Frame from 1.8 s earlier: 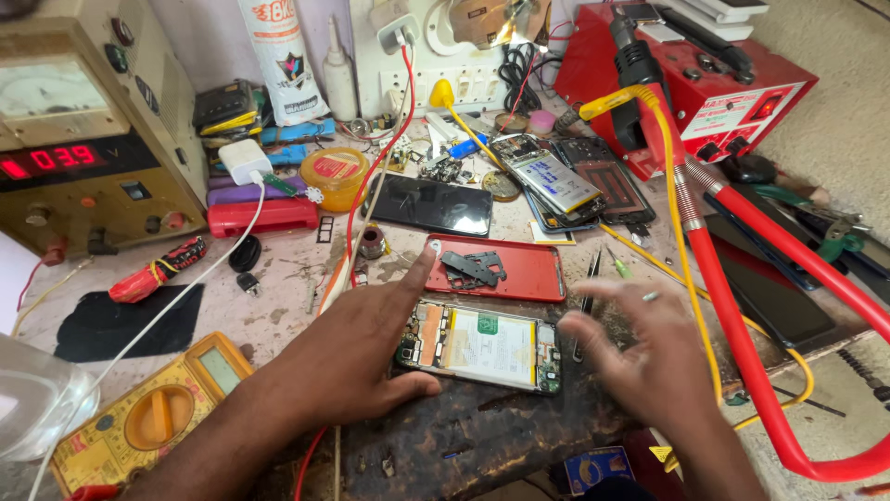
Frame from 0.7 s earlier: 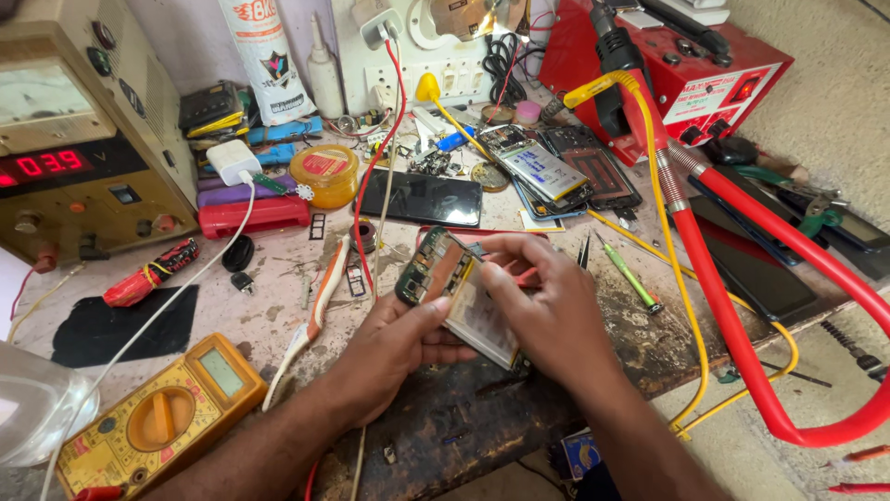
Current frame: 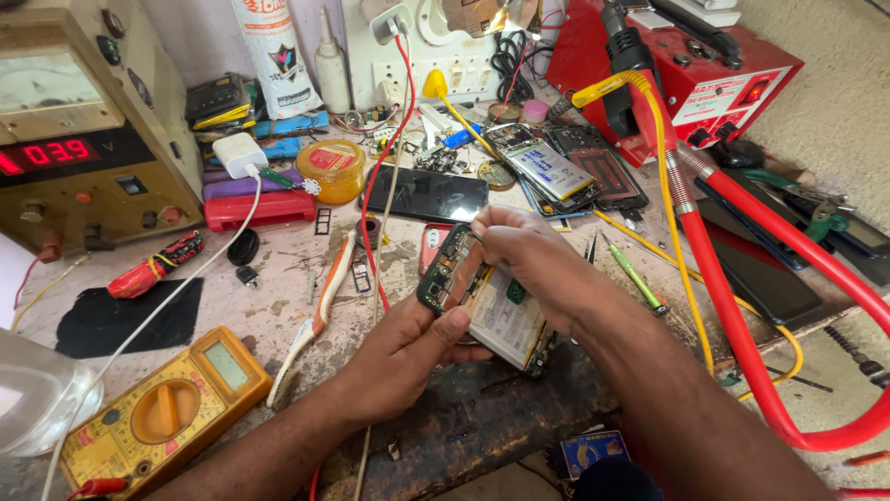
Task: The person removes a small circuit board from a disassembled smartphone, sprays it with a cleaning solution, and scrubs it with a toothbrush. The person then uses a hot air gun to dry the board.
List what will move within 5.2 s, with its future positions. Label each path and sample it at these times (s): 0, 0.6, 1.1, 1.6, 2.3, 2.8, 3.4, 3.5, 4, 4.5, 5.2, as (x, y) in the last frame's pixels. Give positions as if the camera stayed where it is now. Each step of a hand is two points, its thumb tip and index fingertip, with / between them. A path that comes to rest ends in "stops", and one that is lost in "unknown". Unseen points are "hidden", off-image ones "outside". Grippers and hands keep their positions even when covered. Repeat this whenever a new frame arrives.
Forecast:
opened smartphone chassis: (489, 303) (479, 292) (467, 285) (462, 284) (456, 292) (459, 296) (477, 320) stops
white phone battery with green pull tab: (506, 316) (498, 306) (483, 296) (477, 294) (473, 297) (476, 301) (565, 235) (556, 229) (525, 238) (516, 246) (506, 231)
small circuit board with copper shield: (453, 270) (445, 261) (434, 255) (431, 255) (425, 260) (430, 262) (437, 269) (436, 274) (437, 276) (439, 275) (441, 266)
left hand: (459, 309)/(492, 302) (449, 302)/(478, 313) (438, 289)/(463, 288) (439, 288)/(459, 294) (428, 274)/(451, 270) (432, 276)/(456, 263) (438, 283)/(463, 298) (437, 284)/(460, 298) (443, 291)/(460, 296) (431, 283)/(456, 300) (432, 306)/(459, 291)
right hand: (472, 233)/(467, 241) (485, 237)/(472, 231) (495, 293)/(516, 275) (501, 276)/(506, 261) (496, 273)/(500, 254) (531, 259)/(520, 271) (609, 194)/(594, 200) (590, 198)/(589, 188) (541, 231)/(536, 205) (535, 231)/(542, 206) (482, 294)/(484, 276)

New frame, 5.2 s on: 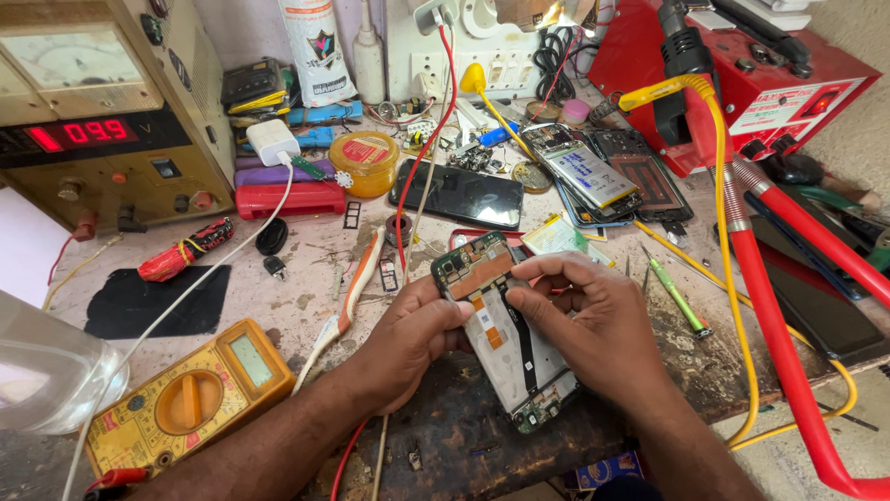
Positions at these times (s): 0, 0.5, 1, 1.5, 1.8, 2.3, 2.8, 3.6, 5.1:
small circuit board with copper shield: (474, 266) (478, 271) (476, 273) (473, 276) (478, 271) (495, 259) stops
left hand: (463, 307)/(492, 293) (468, 318)/(489, 313) (465, 315)/(493, 300) (466, 318)/(491, 308) (471, 316)/(497, 295) (478, 296)/(504, 270) (481, 300)/(506, 273) (475, 295)/(502, 270) (491, 330)/(479, 245)
right hand: (517, 298)/(519, 279) (511, 301)/(510, 285) (506, 304)/(506, 287) (502, 307)/(504, 289) (508, 300)/(514, 283) (499, 294)/(505, 277) (494, 299)/(506, 286) (502, 304)/(490, 293) (552, 292)/(547, 269)

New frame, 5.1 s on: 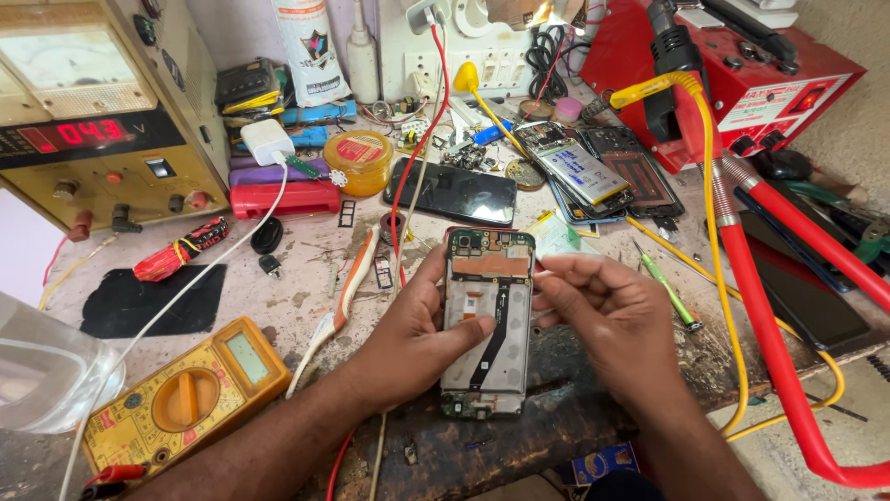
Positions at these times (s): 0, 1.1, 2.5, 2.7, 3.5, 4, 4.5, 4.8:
black metal tweezers: hidden (645, 248) (642, 276) (628, 260) (620, 269) (660, 263) (658, 293) (655, 302)
left hand: (490, 324)/(477, 240) (500, 323)/(492, 253) (498, 326)/(490, 258) (503, 326)/(495, 258) stops
right hand: (550, 286)/(544, 263) (617, 253)/(631, 231) (588, 274)/(588, 262) (593, 261)/(582, 259) (613, 272)/(596, 268) (628, 256)/(610, 259) (586, 289)/(605, 269) (570, 294)/(595, 279)

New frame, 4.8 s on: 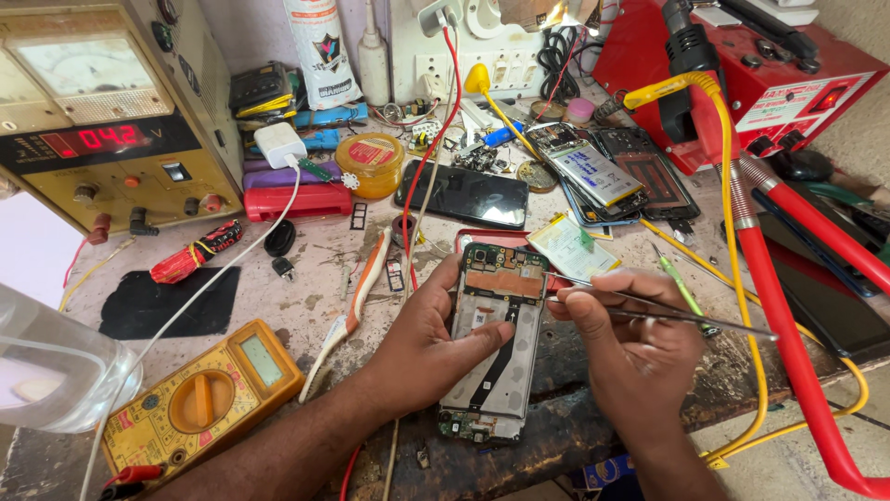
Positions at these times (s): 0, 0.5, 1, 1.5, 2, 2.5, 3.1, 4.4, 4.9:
opened smartphone chassis: (494, 342) (491, 345) (489, 349) (486, 361) (489, 359) (486, 357) (485, 315) (503, 208) (505, 220)
small circuit board with copper shield: (503, 274) (502, 275) (501, 276) (503, 287) (508, 287) (523, 292) (605, 263) stops
black metal tweezers: (665, 310) (646, 297) (641, 287) (652, 283) (583, 276) (587, 354) (673, 293) (667, 277) (663, 278)
left hand: (508, 329)/(504, 258) (508, 332)/(500, 259) (510, 327)/(505, 258) (504, 322)/(516, 282) (509, 336)/(513, 258) (504, 328)/(504, 237) (456, 278)/(434, 223) (506, 218)/(446, 159) (498, 226)/(435, 178)
right hand: (578, 301)/(603, 286) (564, 302)/(576, 285) (596, 293)/(597, 278) (625, 277)/(610, 267) (541, 304)/(544, 288) (560, 311)/(567, 302) (620, 287)/(641, 289) (618, 282)/(634, 281) (616, 283)/(631, 281)

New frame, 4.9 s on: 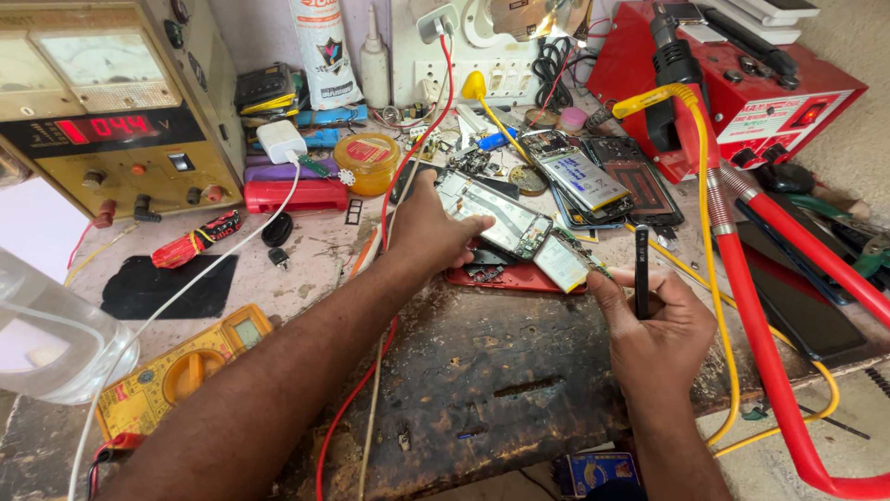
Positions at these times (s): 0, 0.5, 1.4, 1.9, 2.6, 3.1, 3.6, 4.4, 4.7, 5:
opened smartphone chassis: (494, 216) (473, 209) stops
small circuit board with copper shield: (583, 255) (505, 299) (513, 305) (523, 303) (485, 305) (489, 316) (495, 306) (480, 302) stops
black metal tweezers: (641, 274) (558, 333) (607, 312) (597, 294) (503, 349) (480, 366) (495, 207) (492, 344) (486, 351) (508, 327)
left hand: (486, 221)/(428, 174) (483, 294)/(478, 251) (470, 288)/(492, 251) (495, 317)/(510, 296) (490, 331)/(503, 312) (492, 337)/(490, 332) (483, 312)/(489, 298) (483, 331)/(493, 314) (482, 327)/(491, 308) (480, 325)/(496, 309)
right hand: (597, 278)/(611, 276) (538, 330)/(545, 314) (534, 347)/(545, 287) (555, 300)/(550, 314) (510, 318)/(523, 318) (515, 329)/(513, 322) (499, 220)/(515, 207) (495, 308)/(518, 308) (492, 307)/(507, 310) (497, 298)/(511, 291)

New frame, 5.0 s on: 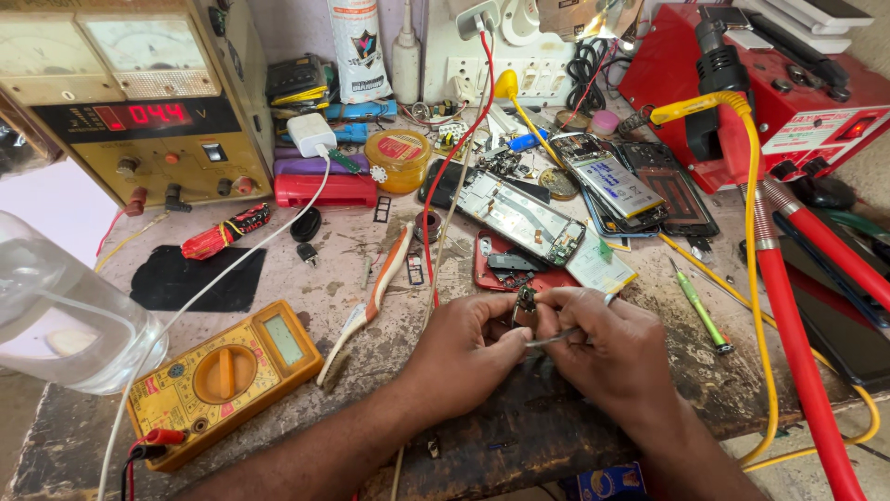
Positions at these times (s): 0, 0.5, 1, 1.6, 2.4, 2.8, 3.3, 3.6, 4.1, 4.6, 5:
small circuit board with copper shield: (526, 310) (532, 312) (527, 303) (529, 301) (525, 298) (528, 297) (532, 303) (533, 294) (557, 286) (554, 292) (556, 296)
black metal tweezers: (552, 340) (561, 237) (553, 342) (553, 360) (576, 336) (574, 324) (581, 198) (610, 236) (669, 278) (664, 282) (665, 287)
left hand: (523, 336)/(539, 320) (518, 321)/(532, 300) (524, 333)/(531, 295) (522, 331)/(529, 290) (521, 327)/(525, 283) (522, 325)/(531, 283) (513, 306)/(515, 272) (512, 302)/(514, 271) (510, 285)/(530, 247) (509, 279)/(514, 277) (516, 288)/(536, 281)
right hand: (541, 309)/(557, 303) (551, 241)/(555, 225) (534, 307)/(561, 319) (536, 306)/(564, 325) (535, 302)/(574, 321) (541, 302)/(571, 322) (557, 222)/(572, 220) (600, 259)/(596, 278) (601, 304)/(589, 289) (617, 301)/(574, 294) (603, 308)/(594, 308)

